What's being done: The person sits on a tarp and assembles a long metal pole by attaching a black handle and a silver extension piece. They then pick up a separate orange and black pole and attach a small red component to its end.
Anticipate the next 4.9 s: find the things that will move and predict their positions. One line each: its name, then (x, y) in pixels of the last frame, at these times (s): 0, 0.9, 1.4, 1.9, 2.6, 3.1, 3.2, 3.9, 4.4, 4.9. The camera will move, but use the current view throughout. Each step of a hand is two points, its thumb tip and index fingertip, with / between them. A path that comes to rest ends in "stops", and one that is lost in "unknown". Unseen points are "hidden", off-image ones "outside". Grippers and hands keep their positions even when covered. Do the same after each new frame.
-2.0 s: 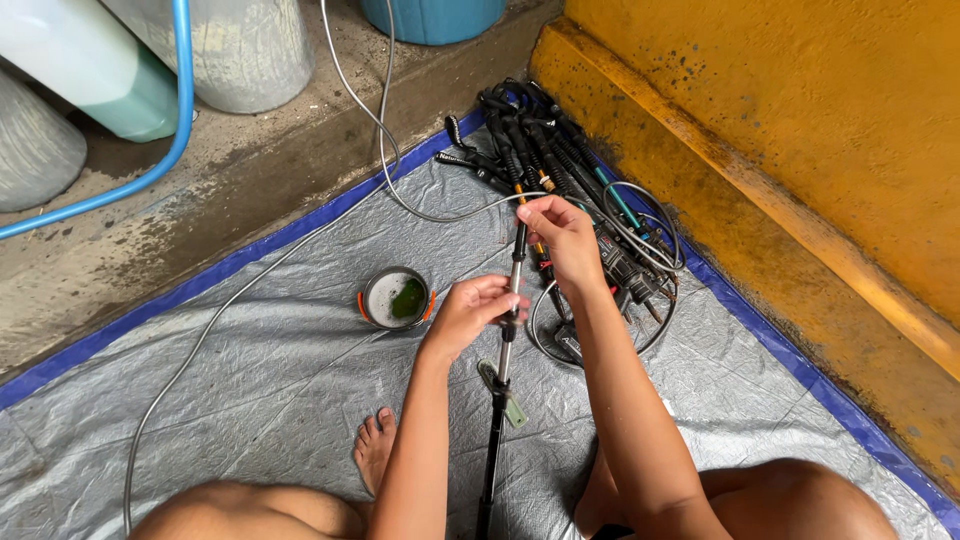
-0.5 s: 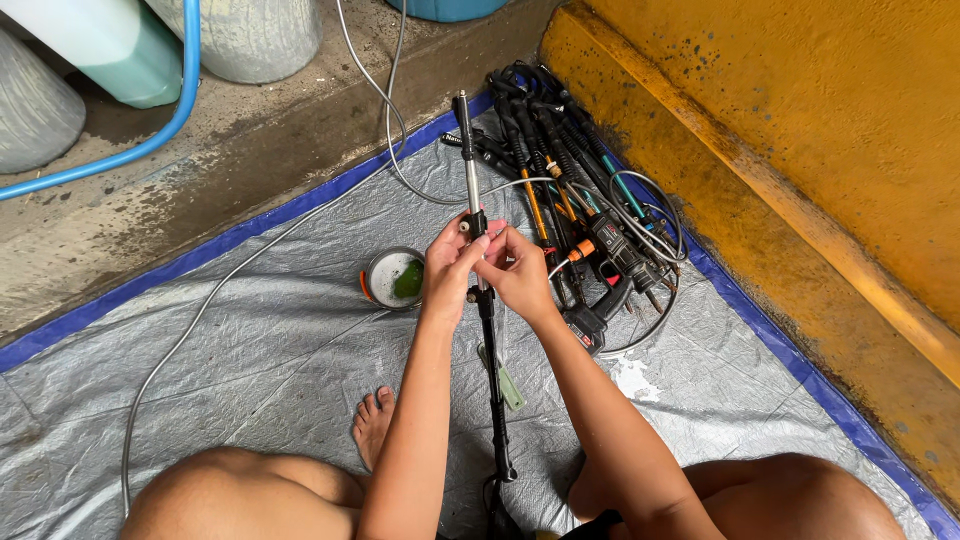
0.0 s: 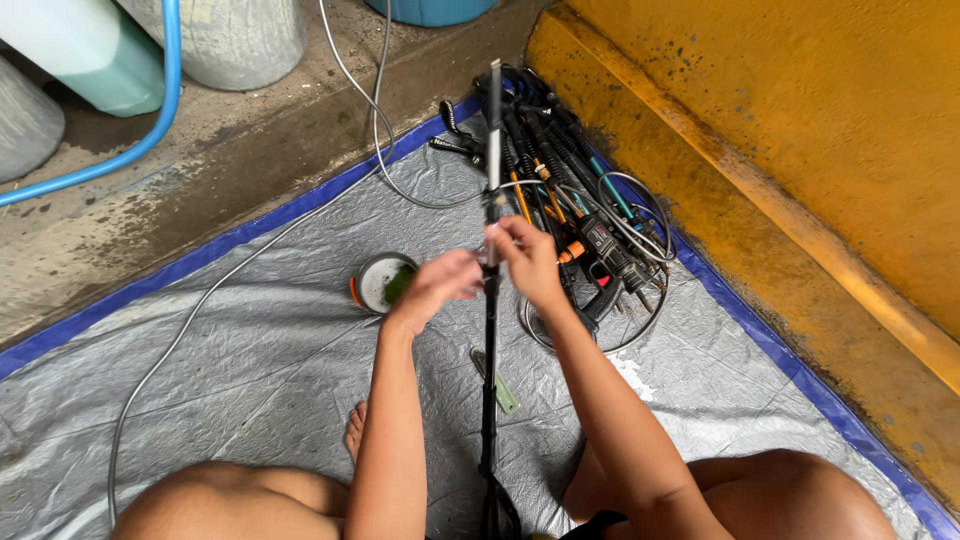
black and silver trekking pole: (490, 307) (497, 247) (484, 204) (509, 191) (501, 188) (502, 172) (502, 171) (505, 157) (500, 136) (525, 134)
left hand: (479, 265)/(485, 255) (506, 272)/(496, 262) (474, 233)/(461, 204) (503, 274)/(509, 285) (527, 259)/(529, 254) (526, 283)/(513, 255) (531, 291)/(514, 258) (528, 314)/(534, 294) (518, 314)/(522, 282) (536, 352)/(538, 334)
right hand: (489, 229)/(489, 231) (508, 235)/(512, 201) (458, 296)/(455, 288) (498, 226)/(498, 209) (512, 211)/(494, 214) (516, 223)/(490, 201) (516, 217)/(497, 206) (516, 226)/(497, 212) (500, 237)/(499, 219) (526, 190)/(521, 181)

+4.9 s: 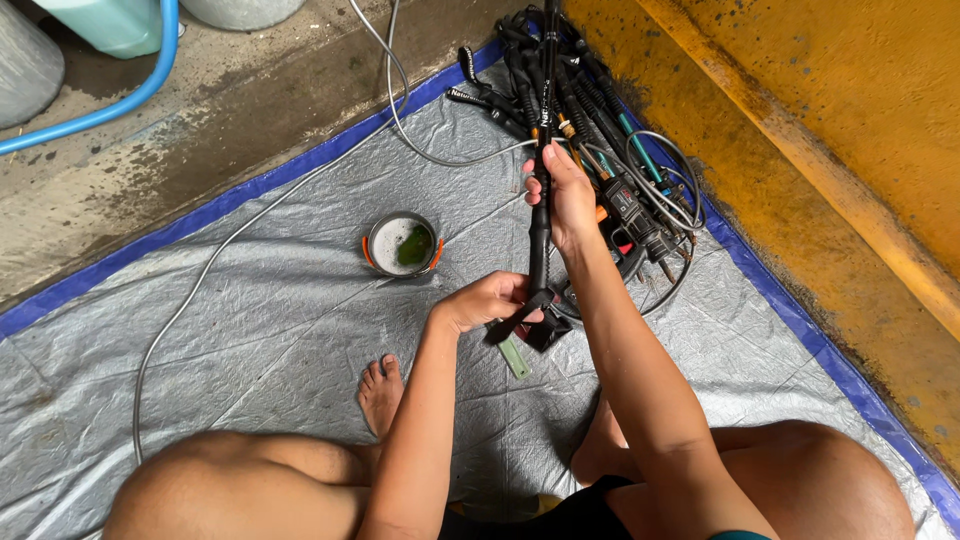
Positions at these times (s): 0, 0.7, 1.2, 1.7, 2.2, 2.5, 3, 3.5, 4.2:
black and silver trekking pole: (547, 83) (543, 96) (437, 133) (317, 205) (283, 213) (282, 203) (244, 165) (263, 159) (265, 150)
left hand: (548, 320)/(551, 302) (523, 308)/(535, 274) (451, 231)/(443, 240) (358, 273)/(370, 285) (336, 278)/(350, 290) (335, 266)/(348, 279) (301, 233)/(309, 236) (353, 259)/(335, 271) (348, 244)/(337, 250)
right hand: (545, 147)/(540, 136) (528, 164)/(527, 160) (491, 215)/(482, 213) (495, 236)/(498, 243) (448, 244)/(455, 247) (447, 247)/(452, 249) (461, 252)/(467, 253) (459, 264)/(460, 264) (464, 275)/(468, 273)

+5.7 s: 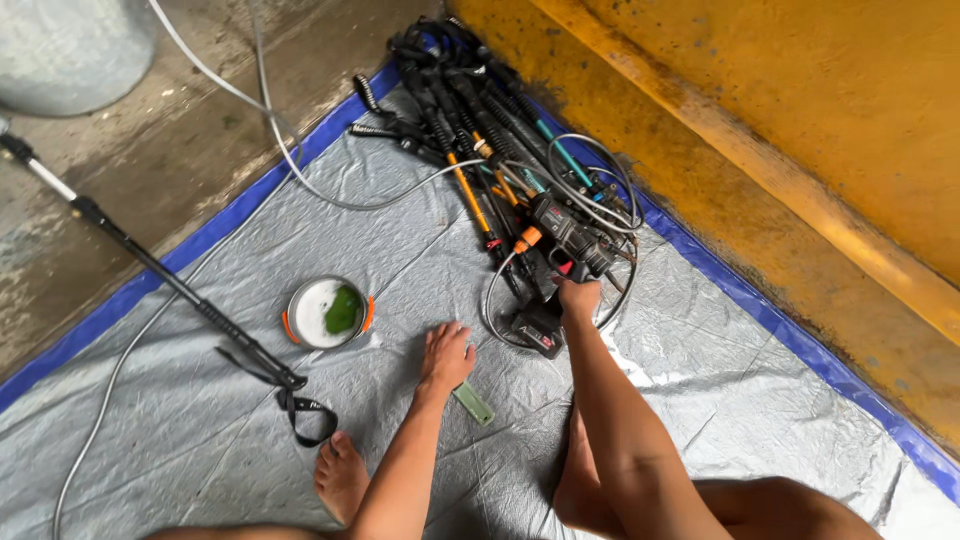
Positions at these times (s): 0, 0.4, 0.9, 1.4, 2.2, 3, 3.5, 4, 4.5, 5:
orange and black trekking pole: (468, 192) (468, 192) (466, 204) (453, 208) (428, 304) (426, 327) (401, 272) (397, 270) (398, 268) (374, 263)
black cordless pressure washer gun: (571, 235) (595, 196) (605, 186) (592, 198) (558, 240) (572, 238) (565, 235) (551, 231) (553, 233) (545, 253)
left hand: (471, 346)/(469, 334) (472, 338)/(467, 336) (496, 249)/(475, 243) (484, 254)/(470, 248) (438, 350)/(431, 344) (428, 349)/(441, 359) (414, 306)/(406, 309) (405, 301)/(405, 292) (408, 300)/(403, 290) (388, 286)/(388, 275)
right hand: (553, 279)/(569, 280) (579, 245)/(585, 234) (578, 232)/(585, 237) (564, 240)/(568, 254) (535, 271)/(537, 284) (546, 264)/(549, 274) (543, 266)/(545, 275) (536, 255)/(543, 264) (545, 258)/(549, 264) (466, 290)/(475, 267)

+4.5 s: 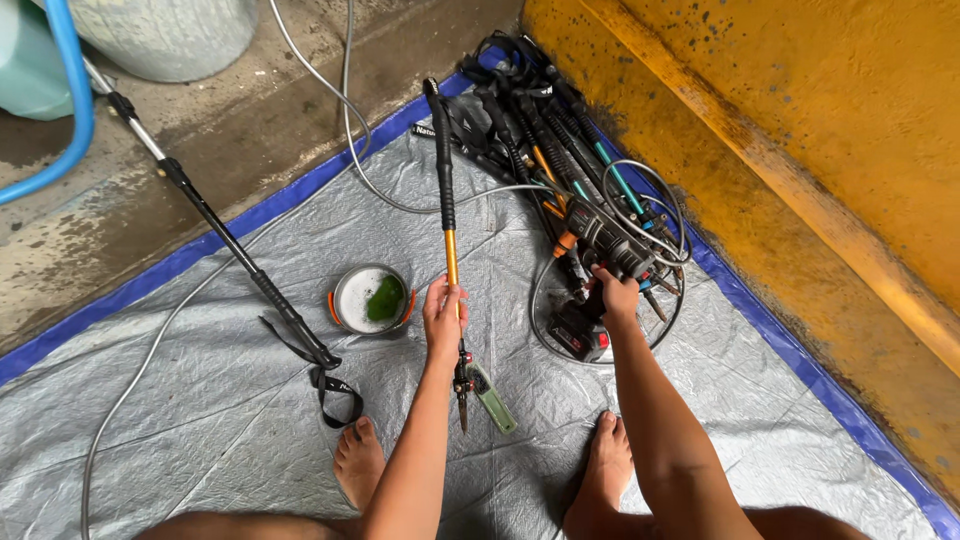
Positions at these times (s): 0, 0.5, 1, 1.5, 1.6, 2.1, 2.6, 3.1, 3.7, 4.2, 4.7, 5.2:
orange and black trekking pole: (451, 253) (434, 243) (446, 239) (496, 290) (491, 297) (500, 302) (470, 395) (459, 400) (467, 393) (463, 398) stops
left hand: (456, 286)/(451, 276) (443, 268)/(443, 258) (470, 266)/(459, 237) (501, 300)/(508, 281) (506, 300)/(509, 281) (504, 302)/(507, 298) (470, 284)/(485, 322) (461, 289)/(473, 329) (485, 287)/(481, 300) (476, 291)/(471, 289) (480, 290)/(486, 298) (478, 292)/(487, 303)
right hand: (592, 267)/(594, 273) (517, 283)/(528, 262) (493, 307)/(493, 289) (521, 277)/(516, 277) (521, 276)/(504, 271) (505, 258)/(532, 251) (482, 290)/(489, 272) (477, 304)/(479, 280) (479, 282)/(490, 260) (469, 280)/(478, 266) (477, 286)/(481, 269) (497, 286)/(486, 265)

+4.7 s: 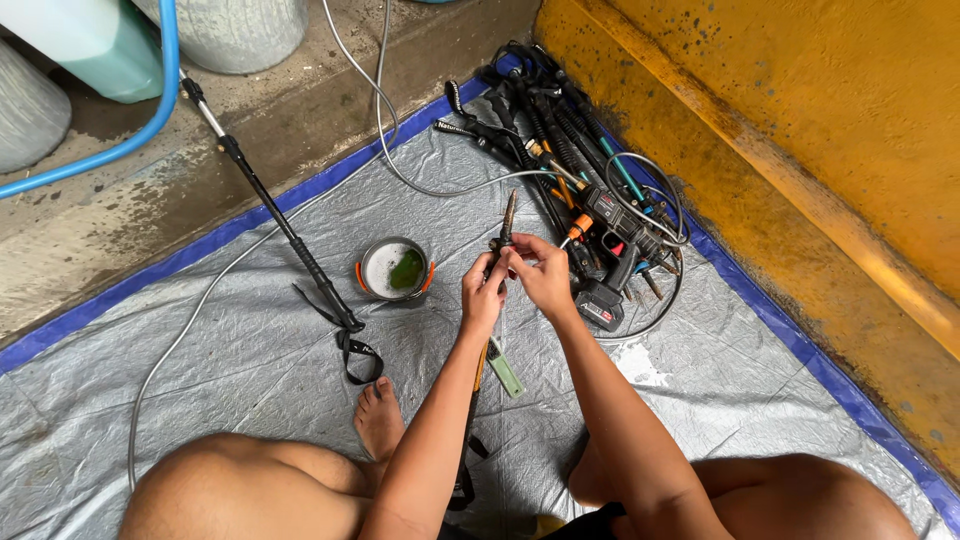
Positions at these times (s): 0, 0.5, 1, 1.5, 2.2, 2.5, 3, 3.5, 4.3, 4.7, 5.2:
orange and black trekking pole: (482, 360) (482, 357) (484, 357) (477, 354) (489, 341) (491, 343) (489, 346) stops
left hand: (506, 254)/(511, 262) (504, 256)/(511, 268) (492, 250)/(505, 264) (490, 256)/(496, 258) (504, 261)/(507, 249) (507, 260)/(504, 246) (509, 259)/(498, 242) (512, 258)/(507, 250) (512, 253)/(506, 244) stops
right hand: (503, 252)/(506, 237) (520, 255)/(511, 235) (499, 265)/(508, 244) (523, 255)/(527, 248) (513, 266)/(514, 258) (513, 265)/(514, 258) (510, 268)/(512, 257) (513, 248)/(521, 232) stops

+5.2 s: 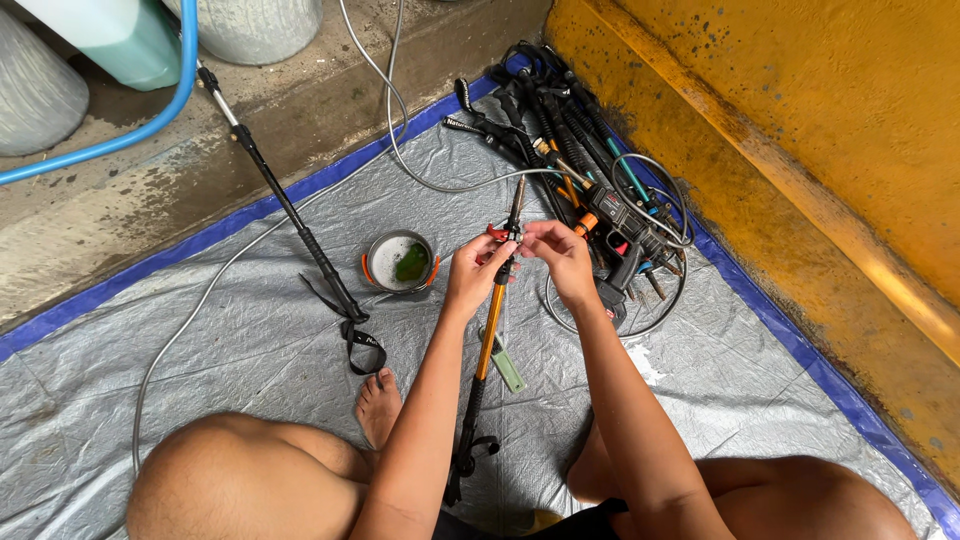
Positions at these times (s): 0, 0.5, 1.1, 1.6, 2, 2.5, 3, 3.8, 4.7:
left hand: (517, 244)/(513, 234) (515, 244)/(513, 234) (530, 263)/(533, 263) (527, 256)/(528, 256) (531, 285)/(529, 272) (527, 285)/(524, 273) (521, 285)/(521, 270) (503, 276)/(505, 260) (500, 258)/(497, 243)
right hand: (522, 239)/(524, 227) (521, 236)/(523, 232) (516, 247)/(514, 248) (509, 243)/(509, 239) (521, 241)/(519, 250) (520, 244)/(521, 251) (515, 242)/(510, 248) (518, 268)/(518, 269) (510, 249)/(510, 247)

